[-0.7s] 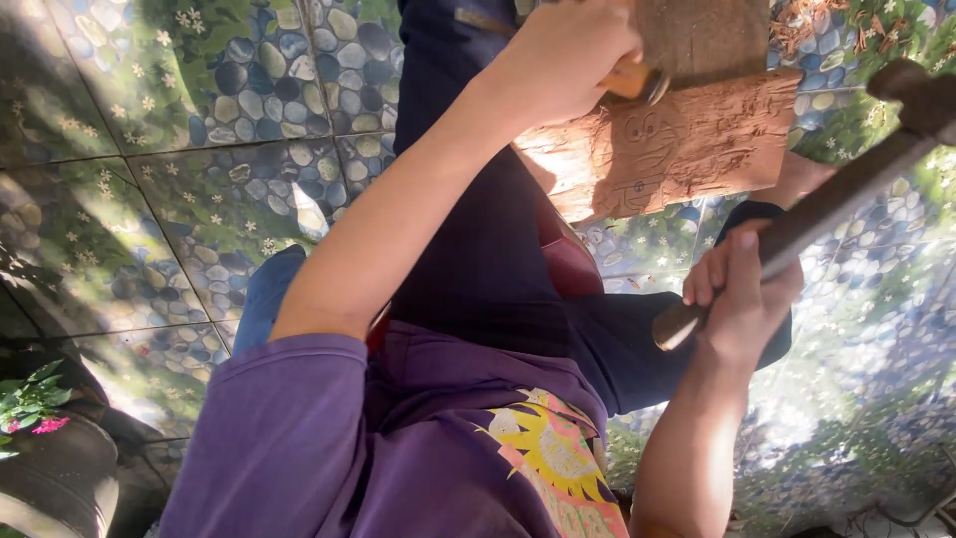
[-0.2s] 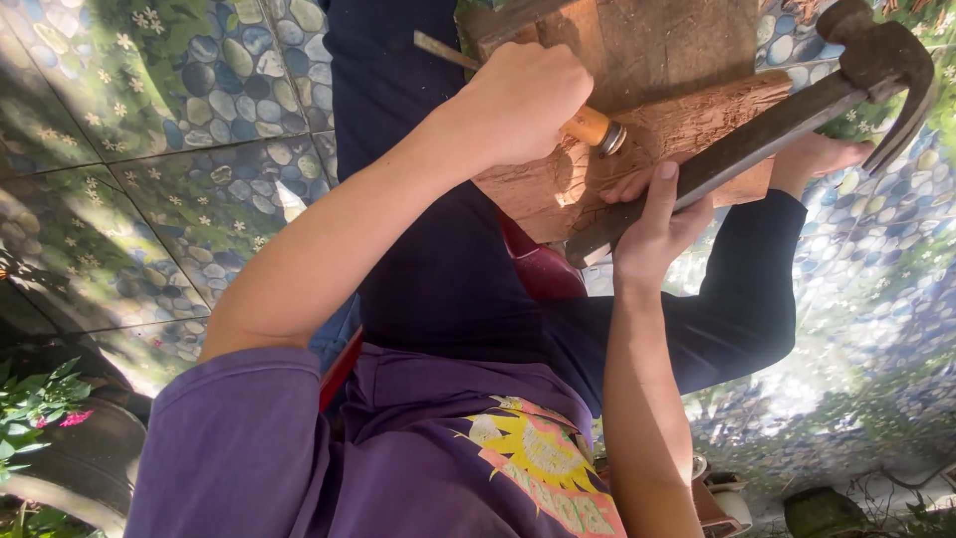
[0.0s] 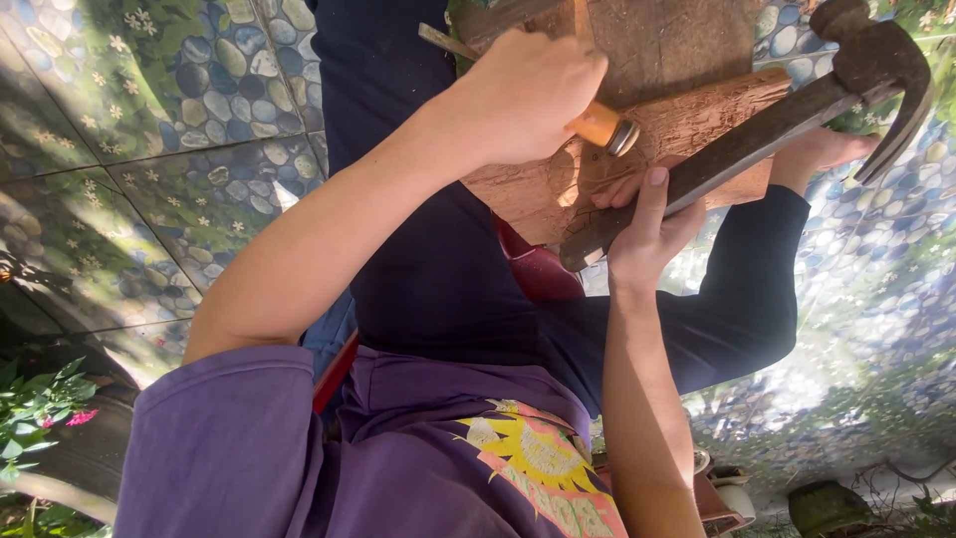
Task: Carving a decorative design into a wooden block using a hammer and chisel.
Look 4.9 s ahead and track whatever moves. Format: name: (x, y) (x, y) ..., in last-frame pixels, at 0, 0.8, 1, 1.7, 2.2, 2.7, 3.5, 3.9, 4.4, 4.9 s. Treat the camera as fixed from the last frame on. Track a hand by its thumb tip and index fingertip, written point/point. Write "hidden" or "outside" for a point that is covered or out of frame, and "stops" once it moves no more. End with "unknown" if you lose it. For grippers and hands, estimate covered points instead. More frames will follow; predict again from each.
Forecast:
chisel with orange handle: (538, 94) (524, 107) (521, 114) (524, 112) (508, 99) (513, 111) (514, 104) (524, 111) (500, 104) (520, 102)
left hand: (562, 109)/(566, 90) (538, 123)/(543, 123) (537, 105)/(542, 130) (564, 116)/(562, 92) (532, 120)/(537, 121) (527, 120)/(536, 120) (532, 147)/(547, 110) (547, 108)/(568, 102) (523, 126)/(546, 113) (553, 149)/(544, 120)
right hand: (661, 167)/(640, 180) (661, 162)/(639, 178) (663, 164)/(642, 172) (657, 168)/(634, 179) (661, 168)/(628, 192) (658, 169)/(626, 195) (663, 171)/(623, 200) (664, 173)/(627, 194) (663, 176)/(623, 202) (656, 184)/(609, 215)

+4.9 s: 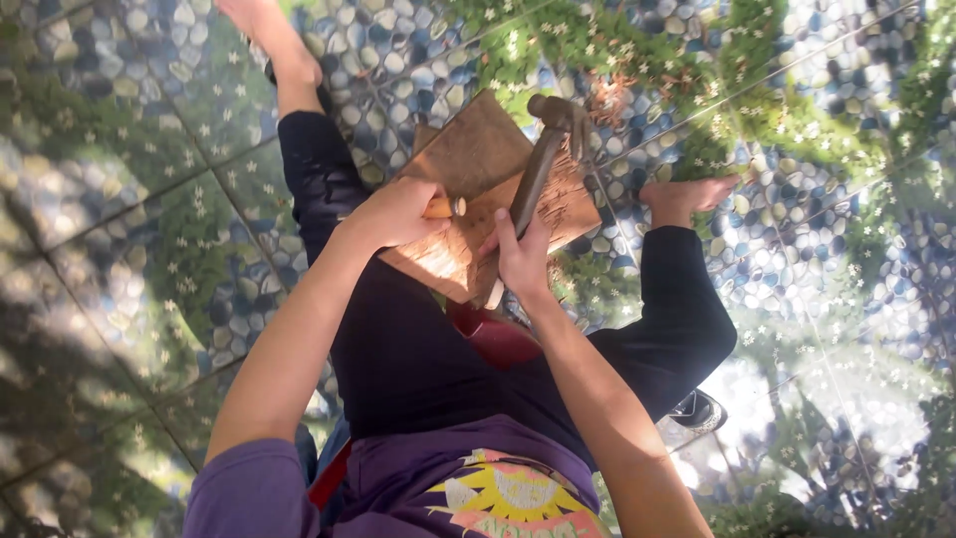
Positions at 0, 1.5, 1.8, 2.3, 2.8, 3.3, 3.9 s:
claw hammer with wooden handle: (535, 176) (528, 180) (574, 195) (606, 288) (645, 328) (641, 318) (588, 311)
chisel with orange handle: (411, 208) (375, 156) (353, 176) (364, 200) (375, 198) (430, 225) (481, 237)
left hand: (442, 226)/(434, 215) (408, 145)/(397, 144) (382, 154)/(367, 195) (395, 170)/(389, 204) (399, 168)/(395, 205) (456, 192)/(441, 232) (511, 223)/(500, 247)
right hand: (501, 213)/(488, 246) (497, 204)/(485, 245) (537, 220)/(537, 225) (582, 322)/(596, 361) (617, 345)/(618, 365) (608, 338)/(612, 362) (540, 361)/(549, 386)

